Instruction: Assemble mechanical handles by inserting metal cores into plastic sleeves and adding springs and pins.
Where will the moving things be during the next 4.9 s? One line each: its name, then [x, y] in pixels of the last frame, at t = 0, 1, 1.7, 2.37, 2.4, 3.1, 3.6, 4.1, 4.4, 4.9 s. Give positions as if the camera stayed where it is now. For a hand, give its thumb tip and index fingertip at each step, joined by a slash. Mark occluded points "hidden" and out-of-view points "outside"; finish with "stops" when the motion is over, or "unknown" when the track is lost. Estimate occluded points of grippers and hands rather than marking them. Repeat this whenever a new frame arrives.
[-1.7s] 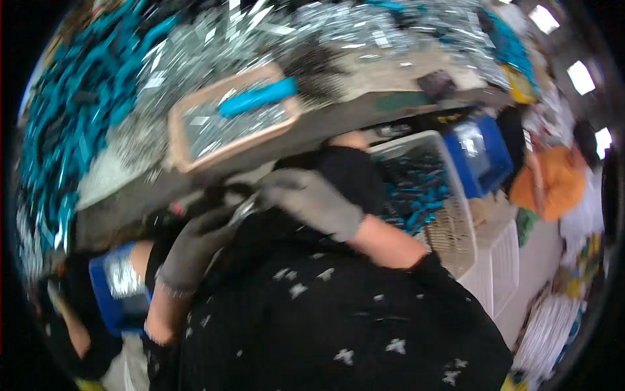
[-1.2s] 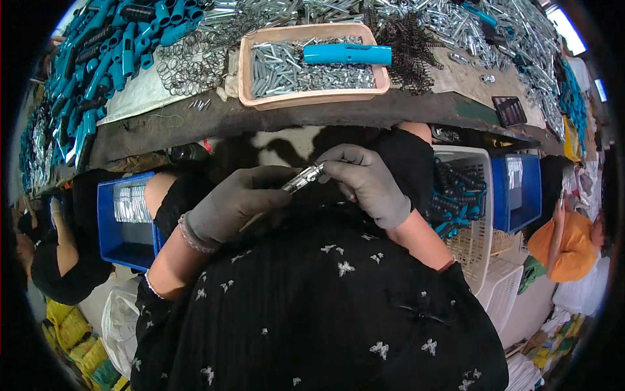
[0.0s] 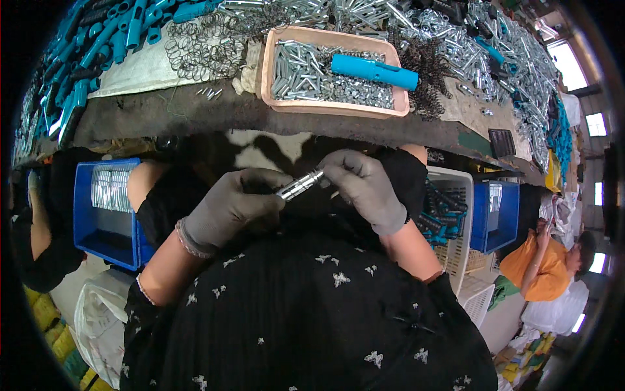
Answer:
silver metal core tube: [298, 187] [293, 192] [295, 188] [268, 184] [265, 184] [273, 209] [250, 226] [242, 227] [237, 228] [243, 235]
teal plastic slotted sleeve: [374, 71] [374, 71] [374, 71] [378, 69] [380, 69] [328, 187] [294, 209] [291, 202] [274, 180] [281, 190]
small metal pin: hidden hidden hidden hidden hidden hidden hidden hidden [348, 175] [317, 175]
left hand: [283, 201]/[293, 189] [281, 209]/[295, 186] [279, 201]/[293, 187] [247, 211]/[251, 195] [244, 211]/[249, 195] [250, 213]/[246, 207] [255, 202]/[258, 195] [284, 197]/[292, 205] [258, 178]/[269, 202] [269, 188]/[277, 210]
right hand: [329, 171]/[322, 173] [322, 179]/[314, 176] [319, 174]/[313, 170] [389, 88]/[397, 63] [388, 92]/[396, 66] [347, 181]/[338, 172] [304, 207]/[303, 194] [304, 176]/[299, 172] [343, 182]/[334, 161] [329, 176]/[327, 168]

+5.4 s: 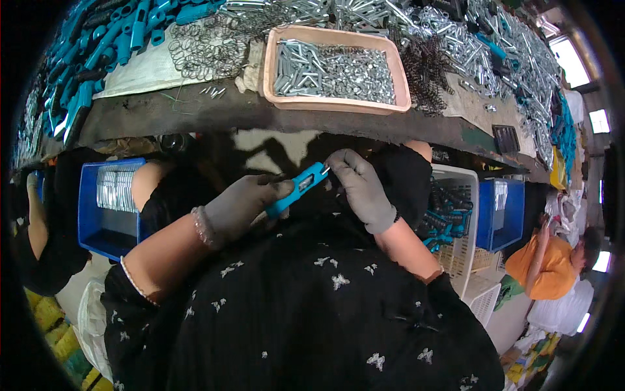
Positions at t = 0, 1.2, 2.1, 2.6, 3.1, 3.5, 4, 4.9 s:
silver metal core tube: hidden hidden [242, 219] [259, 215] [250, 221] [242, 226] [233, 232] [238, 253]
teal plastic slotted sleeve: [297, 188] [292, 204] [270, 145] [285, 141] [281, 160] [265, 162] [247, 155] [267, 173]
left hand: [291, 185]/[288, 208] [277, 217]/[290, 198] [263, 164]/[282, 152] [268, 146]/[290, 132] [262, 182]/[274, 144] [258, 169]/[279, 164] [216, 153]/[261, 146] [229, 158]/[284, 185]
right hand: [332, 163]/[325, 169] [298, 215]/[295, 194] [361, 86]/[356, 78] [324, 144]/[328, 132] [281, 179]/[282, 162] [313, 128]/[321, 113] [376, 72]/[380, 71] [265, 186]/[294, 147]

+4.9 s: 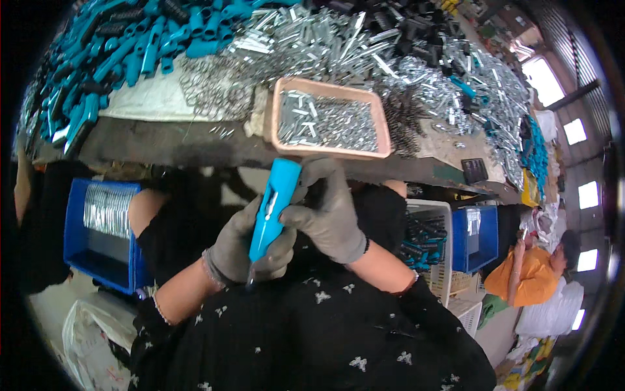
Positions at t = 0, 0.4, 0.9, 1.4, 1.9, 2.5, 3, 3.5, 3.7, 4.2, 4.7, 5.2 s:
silver metal core tube: [251, 275] [224, 251] [237, 254] [252, 255] [259, 263] [252, 208] hidden hidden hidden hidden hidden hidden
teal plastic slotted sleeve: [274, 207] [231, 180] [250, 184] [273, 187] [281, 198] [237, 144] [246, 182] [280, 220] [282, 222] [255, 217] [209, 225] [127, 230]
black plastic grip sleeve: hidden hidden hidden hidden hidden hidden hidden [301, 203] [304, 195] [262, 183] [222, 210] [125, 222]
left hand: [246, 193]/[291, 217] [203, 164]/[236, 199] [231, 175]/[268, 168] [245, 170]/[293, 182] [251, 183]/[289, 204] [217, 138]/[246, 138] [227, 180]/[255, 183] [279, 208]/[284, 225] [290, 204]/[302, 205] [258, 195]/[275, 196] [232, 229]/[217, 195] [129, 235]/[125, 218]
right hand: [275, 218]/[299, 187] [352, 152]/[358, 139] [359, 131]/[361, 125] [318, 181]/[323, 174] [291, 218]/[290, 203] [251, 221]/[261, 221] [375, 17]/[385, 10] [318, 219]/[304, 172] [312, 211]/[314, 166] [339, 91]/[334, 77] [221, 178]/[221, 166] [102, 132]/[90, 111]

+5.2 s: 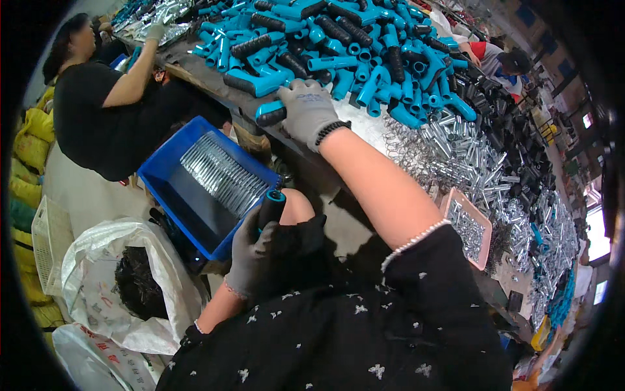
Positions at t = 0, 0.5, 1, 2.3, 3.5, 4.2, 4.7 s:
silver metal core tube: hidden hidden hidden hidden [354, 262] [403, 266] [384, 277]
teal plastic slotted sleeve: [269, 217] [329, 255] [373, 286] hidden [334, 242] [370, 254] [354, 268]
black plastic grip sleeve: [271, 209] [348, 246] [392, 286] [380, 259] [315, 220] [351, 246] [327, 260]
teal and black pistol-grip handle: [279, 109] [418, 209] [464, 273] [481, 283] [303, 176] [338, 232] [303, 238]
small metal tip fitting: hidden hidden hidden hidden hidden [425, 279] [402, 282]
left hand: [272, 223]/[269, 205] [351, 265]/[345, 232] [389, 304]/[390, 282] [392, 298]/[398, 280] [342, 234]/[352, 220] [383, 261]/[385, 244] [366, 280]/[368, 260]
right hand: [287, 117]/[284, 89] [430, 191]/[426, 180] [452, 293]/[484, 245] [490, 290]/[494, 269] [507, 270]/[514, 268] [416, 285]/[428, 273] [406, 280]/[395, 272]

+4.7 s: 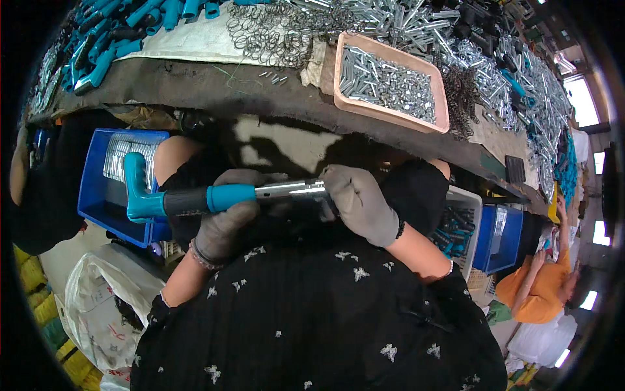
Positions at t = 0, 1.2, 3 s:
black plastic grip sleeve: [186, 202] [196, 193] [323, 188]
teal and black pistol-grip handle: [139, 194] [150, 186] hidden
left hand: [247, 207]/[255, 176] [257, 197]/[265, 171] [283, 160]/[285, 144]
right hand: [317, 184]/[311, 177] [324, 204]/[324, 187] [326, 196]/[327, 170]

